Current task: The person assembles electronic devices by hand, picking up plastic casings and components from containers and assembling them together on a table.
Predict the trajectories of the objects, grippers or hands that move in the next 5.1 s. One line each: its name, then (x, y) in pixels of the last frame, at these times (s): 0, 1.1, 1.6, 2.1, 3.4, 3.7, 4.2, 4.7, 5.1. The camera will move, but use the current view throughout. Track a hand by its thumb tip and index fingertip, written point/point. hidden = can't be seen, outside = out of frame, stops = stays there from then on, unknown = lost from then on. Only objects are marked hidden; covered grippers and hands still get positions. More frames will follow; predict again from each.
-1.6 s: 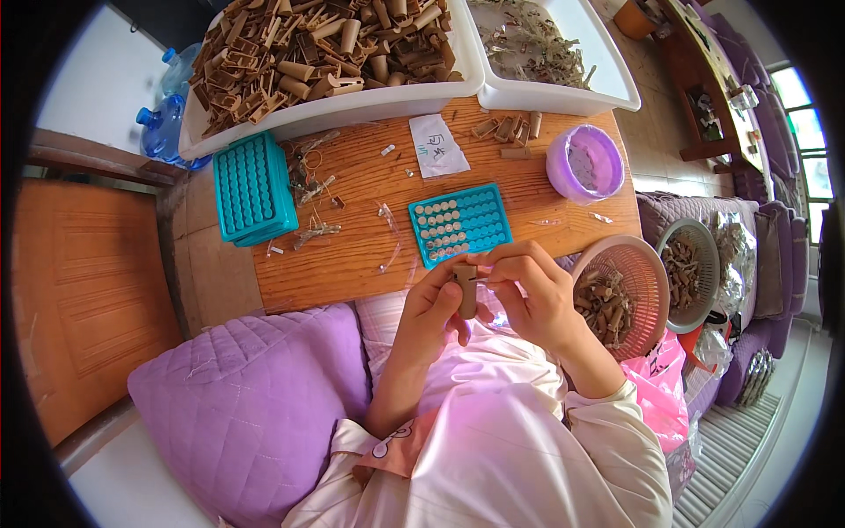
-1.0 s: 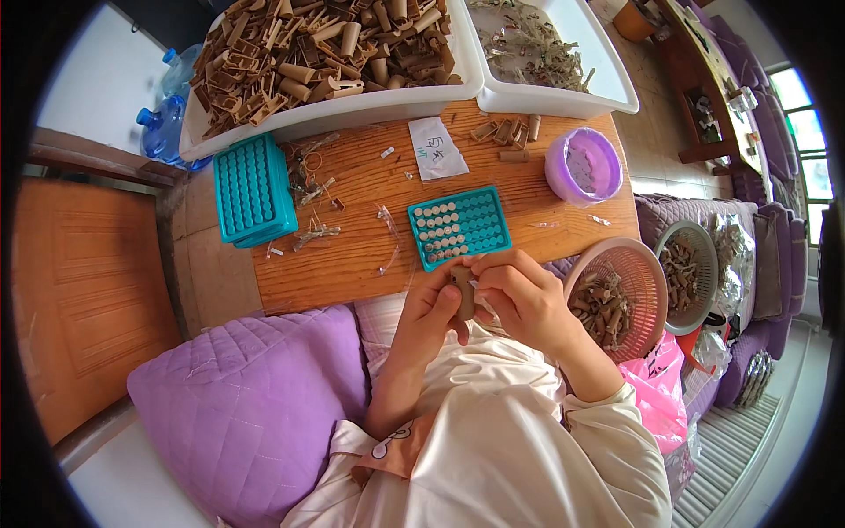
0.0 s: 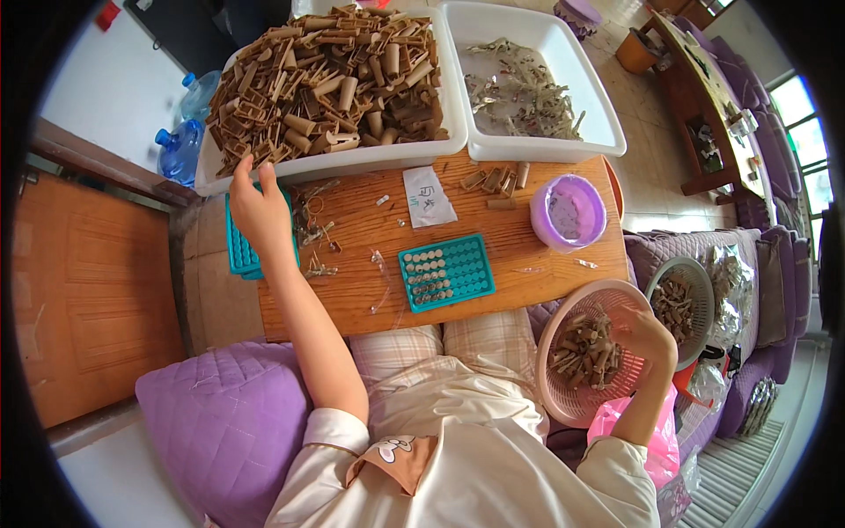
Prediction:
brown plastic casing half: hidden (342, 213) (395, 265) (402, 301) (401, 307) (405, 298) (419, 300) (415, 304) (396, 302)
LED wire component: hidden (554, 42) (434, 251) (406, 303) (405, 310) (408, 301) (412, 303) (416, 306) (403, 301)
left hand: (264, 166)/(252, 157) (346, 220)/(333, 193) (399, 280)/(386, 237) (408, 323)/(387, 282) (390, 309)/(386, 276) (392, 300)/(389, 273) (420, 305)/(411, 281) (409, 311)/(409, 284) (392, 299)/(390, 278)
right hand: (617, 333)/(615, 318) (580, 32)/(567, 27) (450, 252)/(437, 242) (419, 308)/(423, 303) (432, 323)/(424, 290) (443, 313)/(431, 275) (430, 301)/(425, 264) (425, 312)/(414, 291) (452, 252)/(449, 242)

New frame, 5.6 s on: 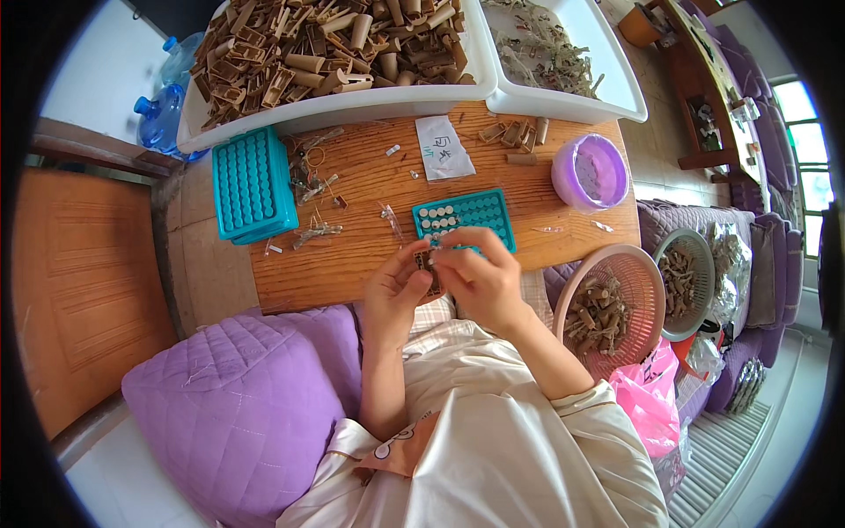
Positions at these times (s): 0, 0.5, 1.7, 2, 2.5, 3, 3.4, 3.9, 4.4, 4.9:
brown plastic casing half: (428, 271) (422, 271) (440, 272) (428, 274) (440, 276) (457, 280) (462, 298) (416, 264) (398, 257) (396, 261)
brown plastic casing cover: (491, 132) (491, 132) (491, 132) (491, 132) (491, 132) (491, 132) (491, 132) (471, 165) (441, 216) (413, 260)
silver button battery: (433, 255) (419, 268) hidden hidden hidden hidden hidden hidden hidden hidden
silver button battery: hidden hidden (442, 263) (428, 269) (440, 270) (430, 264) (423, 260) (413, 254) (393, 254) hidden
silver button battery: hidden hidden hidden hidden (453, 263) (460, 280) (438, 267) (412, 251) (389, 250) hidden
left hand: (425, 266)/(423, 241) (420, 263)/(425, 247) (443, 272)/(446, 252) (426, 268)/(433, 250) (440, 273)/(444, 254) (460, 289)/(458, 267) (464, 304)/(472, 285) (412, 258)/(414, 238) (385, 261)/(378, 235) (407, 277)/(389, 241)
right hand: (447, 261)/(446, 251) (464, 221)/(463, 207) (462, 277)/(457, 264) (472, 231)/(471, 216) (464, 264)/(468, 256) (473, 280)/(474, 266) (476, 281)/(447, 232) (504, 139)/(496, 128) (460, 217)/(456, 208) (427, 272)/(431, 257)

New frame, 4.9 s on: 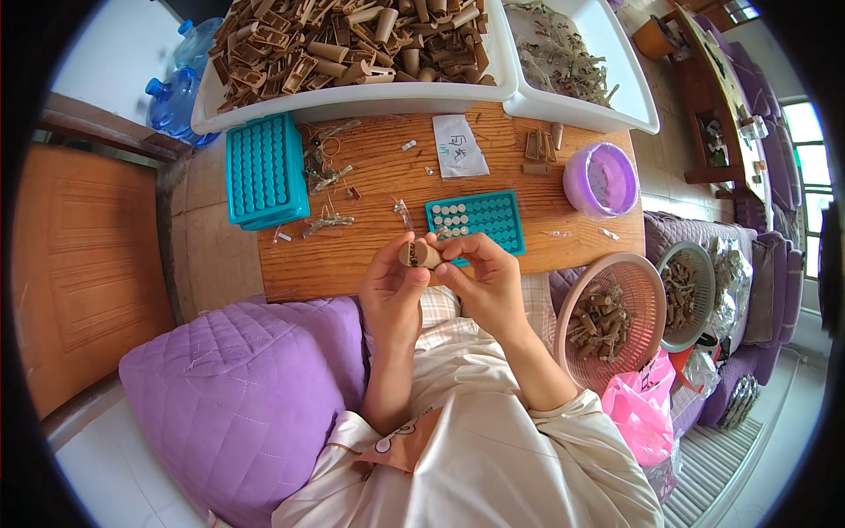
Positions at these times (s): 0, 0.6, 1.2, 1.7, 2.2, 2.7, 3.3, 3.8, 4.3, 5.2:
brown plastic casing half: (409, 255) (435, 263) (442, 267) (453, 278) (419, 258) (439, 260) (450, 264) (462, 275) (472, 277) (475, 283)
brown plastic casing cover: (426, 255) (457, 261) (455, 267) (454, 271) (425, 254) (448, 257) (457, 261) (469, 274) (478, 277) (481, 283)
small clear plastic tab: hidden hidden hidden hidden hidden hidden (608, 176) (475, 245) (486, 255) (489, 262)
left hand: (420, 271)/(403, 235) (450, 281)/(435, 244) (456, 288)/(442, 247) (466, 287)/(461, 252) (396, 253)/(423, 232) (434, 255)/(451, 245) (428, 262)/(441, 235) (441, 261)/(468, 250) (446, 263)/(482, 256) (452, 267)/(482, 252)
right hand: (438, 268)/(444, 253) (459, 273)/(471, 263) (464, 279)/(474, 271) (445, 294)/(454, 267) (500, 253)/(491, 230) (593, 174)/(588, 168) (619, 167)/(616, 169) (490, 239)/(487, 238) (501, 248)/(499, 247) (508, 257)/(508, 256)

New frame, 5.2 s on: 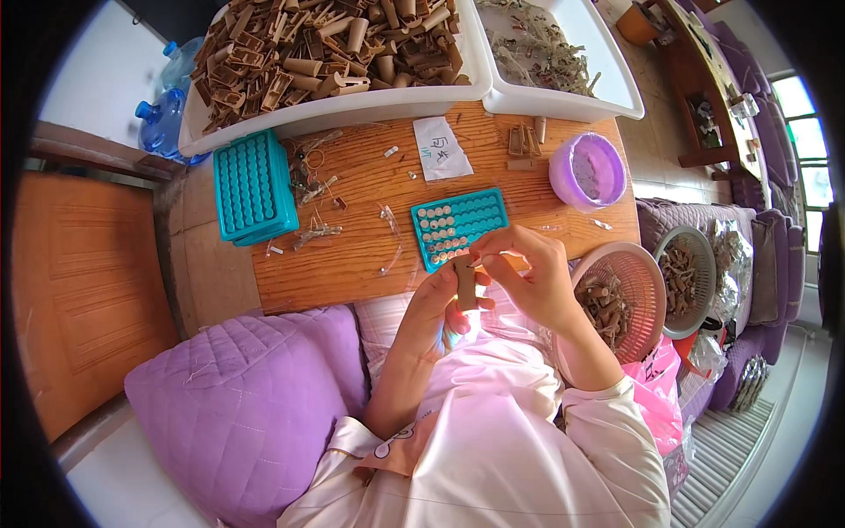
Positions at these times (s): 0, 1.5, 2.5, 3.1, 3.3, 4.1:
brown plastic casing half: (463, 284) (512, 285) hidden hidden hidden hidden
brown plastic casing cover: (466, 284) (515, 285) hidden hidden hidden hidden
brown plastic casing half: hidden hidden (274, 86) (370, 150) (467, 202) (514, 279)
LED wire component: hidden hidden hidden (587, 70) (510, 197) (528, 282)
left hand: (439, 269)/(469, 253) (506, 268)/(519, 258) (276, 93)/(266, 89) (397, 143)/(384, 119) (459, 203)/(479, 170) (527, 305)/(522, 251)
right hand: (493, 256)/(492, 255) (527, 270)/(523, 258) (556, 74)/(548, 61) (590, 74)/(582, 63) (522, 200)/(528, 187) (528, 294)/(545, 283)

